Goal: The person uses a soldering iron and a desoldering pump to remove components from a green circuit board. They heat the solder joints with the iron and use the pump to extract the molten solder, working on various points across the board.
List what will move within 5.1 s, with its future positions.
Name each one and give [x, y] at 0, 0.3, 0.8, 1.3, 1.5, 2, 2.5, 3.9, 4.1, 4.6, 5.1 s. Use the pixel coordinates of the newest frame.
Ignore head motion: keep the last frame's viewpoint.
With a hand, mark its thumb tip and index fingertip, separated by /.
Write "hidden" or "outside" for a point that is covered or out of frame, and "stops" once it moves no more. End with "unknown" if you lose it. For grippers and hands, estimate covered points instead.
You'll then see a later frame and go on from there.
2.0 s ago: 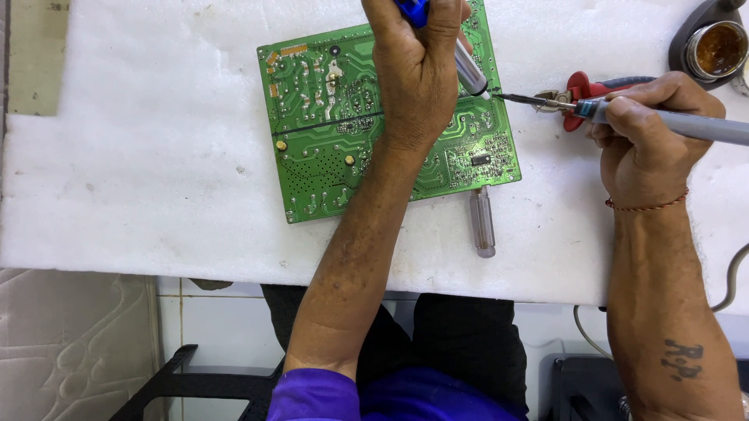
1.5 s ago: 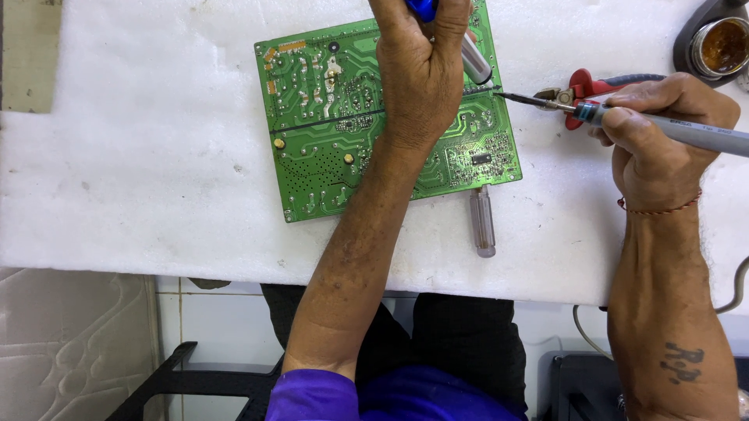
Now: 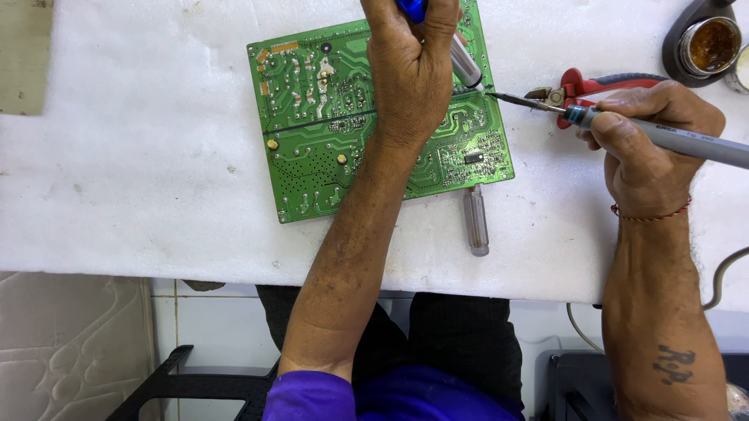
right hand: [597, 112]/[606, 109] [603, 118]/[612, 113] [597, 114]/[608, 111] [601, 117]/[611, 113] [603, 116]/[611, 113] [598, 113]/[605, 112] [597, 108]/[608, 117] [608, 106]/[610, 114] [611, 102]/[623, 115] [598, 116]/[603, 107] [598, 111]/[603, 114]

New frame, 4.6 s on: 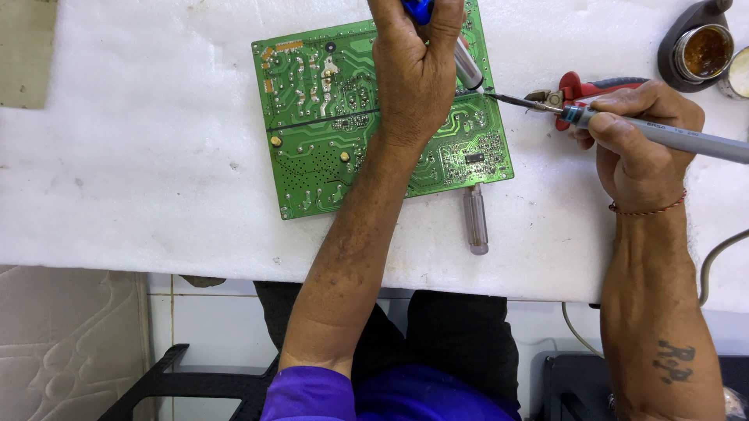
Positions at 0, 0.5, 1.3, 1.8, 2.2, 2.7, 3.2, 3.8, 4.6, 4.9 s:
grey soldering iron: [641, 130] [643, 130] [643, 130] [645, 123] [644, 117] [642, 117] [684, 170] [676, 181] [732, 213] outside
blue and silver desoldering pump: [428, 22] [430, 22] [430, 21] [430, 24] [433, 25] [434, 26] [434, 25] [429, 26] [428, 14] [469, 59]
left hand: outside outside outside outside [457, 2]/outside [455, 1]/outside [458, 1]/outside [451, 1]/outside outside [519, 38]/[503, 28]
right hand: [596, 118]/[600, 110] [595, 114]/[600, 116] [594, 120]/[599, 116] [600, 106]/[613, 123] [604, 100]/[611, 123] [603, 102]/[614, 123] [648, 143]/[658, 142] [623, 144]/[638, 143] [717, 189]/[737, 180] outside

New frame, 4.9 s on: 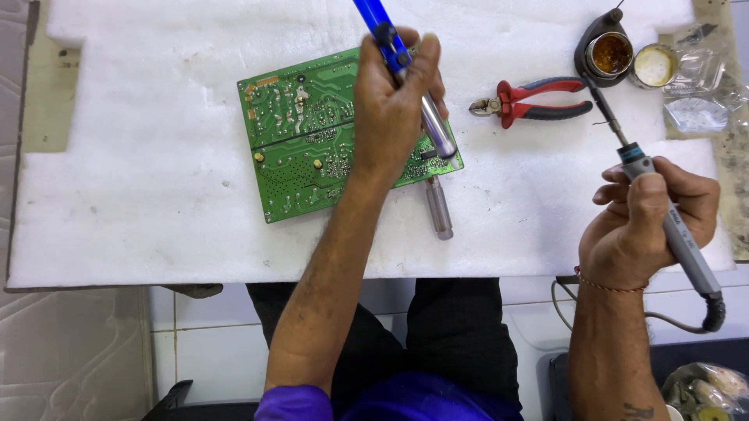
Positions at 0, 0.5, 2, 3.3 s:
grey soldering iron: [655, 196] [616, 206] [434, 206] [447, 276]
blue and silver desoldering pump: [400, 68] [420, 231] [400, 201] [400, 201]
red and black cutting pliers: [525, 103] [525, 103] [525, 103] [582, 229]
left hand: [426, 45]/[420, 42] [440, 254]/[438, 220] [436, 208]/[468, 214] [453, 274]/[465, 291]
right hand: [654, 177]/[660, 170] [609, 185]/[619, 178] outside/[423, 419] [613, 272]/[577, 235]

